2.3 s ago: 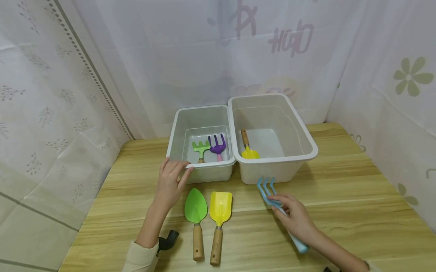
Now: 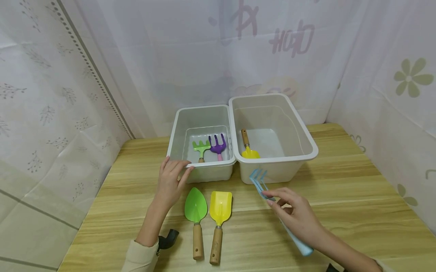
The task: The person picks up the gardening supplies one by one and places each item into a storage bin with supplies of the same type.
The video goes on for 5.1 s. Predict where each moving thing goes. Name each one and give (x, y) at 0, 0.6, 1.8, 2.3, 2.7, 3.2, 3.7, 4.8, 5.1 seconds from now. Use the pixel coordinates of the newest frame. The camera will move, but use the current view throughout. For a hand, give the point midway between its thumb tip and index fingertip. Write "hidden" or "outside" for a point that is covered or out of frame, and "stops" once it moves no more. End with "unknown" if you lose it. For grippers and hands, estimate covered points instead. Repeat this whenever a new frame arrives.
light blue hand rake: (278, 209) (276, 209) (275, 205) (273, 196) (270, 185) (266, 174) (262, 167) (249, 151) (246, 147)
right hand: (260, 198) (258, 198) (257, 190) (254, 183) (252, 173) (250, 164) (245, 157) (235, 143) (231, 139)

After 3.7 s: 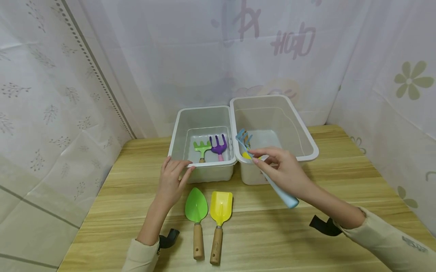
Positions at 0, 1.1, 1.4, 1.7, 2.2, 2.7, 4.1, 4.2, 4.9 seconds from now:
light blue hand rake: (263, 167) (250, 151) (247, 147) (244, 143) (240, 138) (236, 134) (223, 127) (222, 126) (217, 124)
right hand: (246, 157) (236, 143) (233, 139) (229, 136) (224, 130) (221, 126) (207, 119) (206, 119) (203, 116)

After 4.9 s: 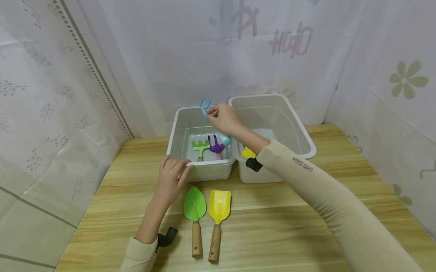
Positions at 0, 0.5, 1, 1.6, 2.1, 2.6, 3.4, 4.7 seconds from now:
light blue hand rake: (215, 122) (212, 121) (209, 123) (210, 146) stops
right hand: (201, 115) (199, 114) (196, 115) (197, 115) (198, 115) (201, 118) (213, 124) (235, 130)

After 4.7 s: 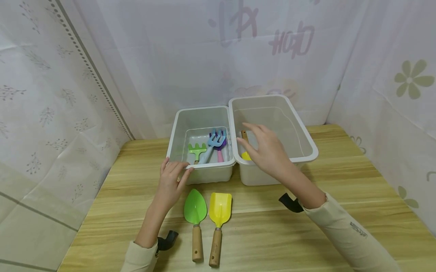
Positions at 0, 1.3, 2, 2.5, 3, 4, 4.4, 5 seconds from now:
left hand: (185, 169) (184, 170) (185, 170) (185, 170) (185, 167) (191, 189) (191, 198) (190, 203)
right hand: (235, 132) (271, 138) (280, 141) (277, 151) (275, 157) (275, 162) stops

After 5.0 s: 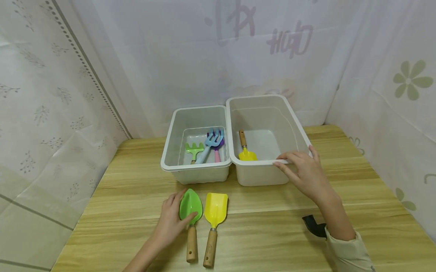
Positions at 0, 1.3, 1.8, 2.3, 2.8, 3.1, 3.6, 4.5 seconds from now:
green trowel with wooden handle: (191, 224) (191, 223) (189, 223) (191, 224) (192, 224) (193, 223) (195, 222) (192, 209)
left hand: (186, 203) (193, 206) (193, 205) (193, 203) (195, 201) (194, 200) (197, 199) (197, 186)

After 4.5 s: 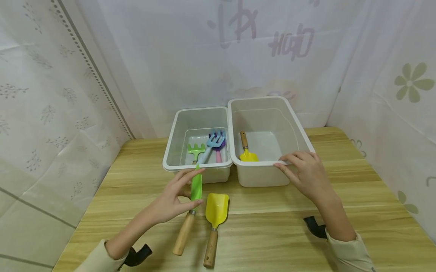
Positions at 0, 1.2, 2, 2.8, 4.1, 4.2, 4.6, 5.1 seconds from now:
green trowel with wooden handle: (193, 209) (200, 180) (209, 162) (219, 151) (239, 138) (240, 137) (243, 132) (250, 131)
left hand: (198, 186) (205, 157) (214, 141) (226, 131) (240, 116) (241, 116) (245, 112) (250, 111)

